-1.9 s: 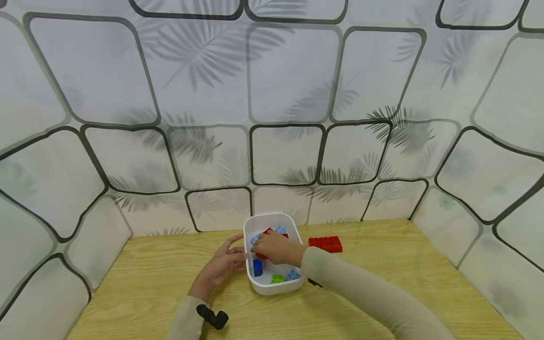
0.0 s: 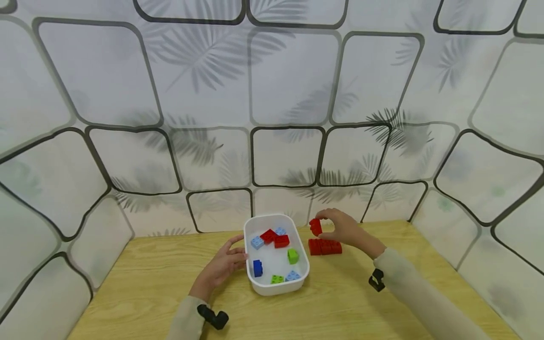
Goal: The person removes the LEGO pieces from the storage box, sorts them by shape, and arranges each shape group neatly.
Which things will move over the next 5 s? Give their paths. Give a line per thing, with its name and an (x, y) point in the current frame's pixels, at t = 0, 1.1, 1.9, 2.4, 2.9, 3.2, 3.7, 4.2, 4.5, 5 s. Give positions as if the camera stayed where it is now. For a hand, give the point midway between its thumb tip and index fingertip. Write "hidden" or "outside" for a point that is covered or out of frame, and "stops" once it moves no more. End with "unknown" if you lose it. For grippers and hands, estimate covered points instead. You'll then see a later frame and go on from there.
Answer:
red LEGO brick: (315, 227) (347, 238) (351, 244) (349, 244) stops
right hand: (317, 228) (348, 239) (352, 243) (351, 244) (349, 244) (348, 244) (348, 245) (347, 245) (347, 245) (337, 238)

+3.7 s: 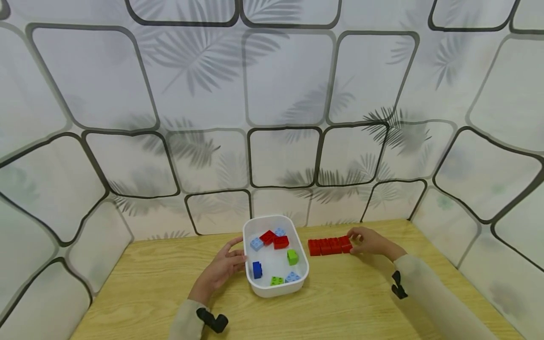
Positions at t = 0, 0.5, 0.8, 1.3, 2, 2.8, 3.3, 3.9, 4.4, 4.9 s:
right hand: (348, 245) (347, 245) (347, 245) (337, 238) (293, 235) (282, 242) (280, 241) (279, 243) (280, 248) (272, 252)

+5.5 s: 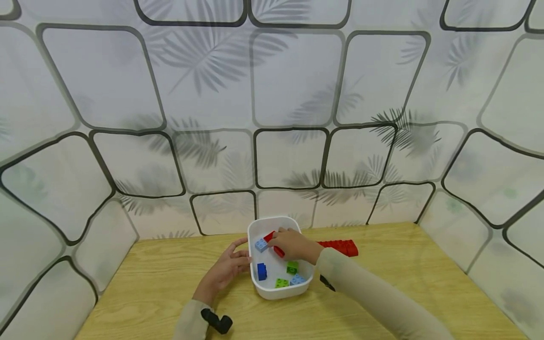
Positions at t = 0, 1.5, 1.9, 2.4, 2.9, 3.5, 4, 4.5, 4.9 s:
red LEGO brick: (279, 251) (286, 237) (303, 229) (337, 228) (362, 236) (363, 244) stops
right hand: (275, 252) (286, 238) (302, 230) (337, 227) (361, 235) (363, 242) (363, 243) (366, 245) (364, 247)

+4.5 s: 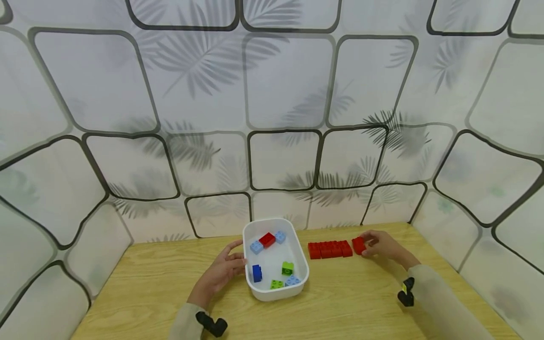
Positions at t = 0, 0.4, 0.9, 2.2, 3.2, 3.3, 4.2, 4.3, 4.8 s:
right hand: (360, 246) (358, 247) (358, 248) (357, 247) (285, 225) (280, 227) (264, 238) stops

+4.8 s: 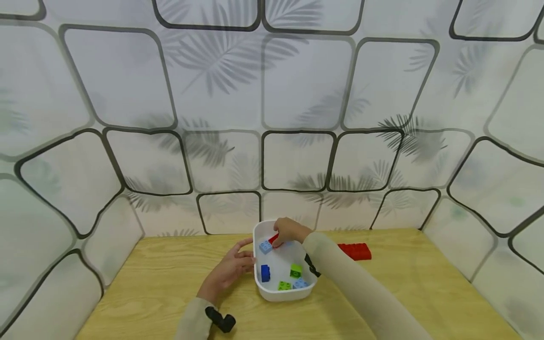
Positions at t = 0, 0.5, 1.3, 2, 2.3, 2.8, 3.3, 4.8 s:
red LEGO brick: (274, 239) (275, 243) (275, 245) (275, 245) (278, 239) (305, 228) (350, 227) (378, 249)
right hand: (275, 239) (273, 242) (274, 247) (276, 248) (278, 242) (305, 229) (350, 228) (381, 251)

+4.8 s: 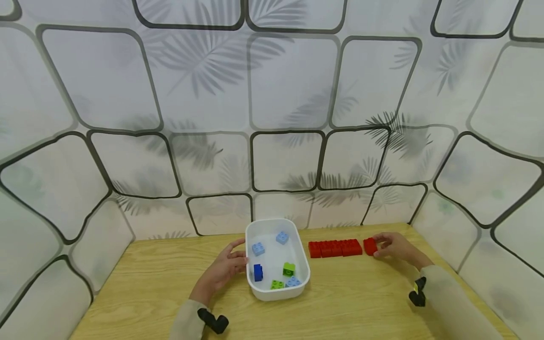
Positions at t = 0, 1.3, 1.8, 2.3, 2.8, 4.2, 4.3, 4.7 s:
right hand: (373, 247) (368, 247) (368, 248) (367, 247) (362, 239) (271, 260) (268, 262) (260, 270)

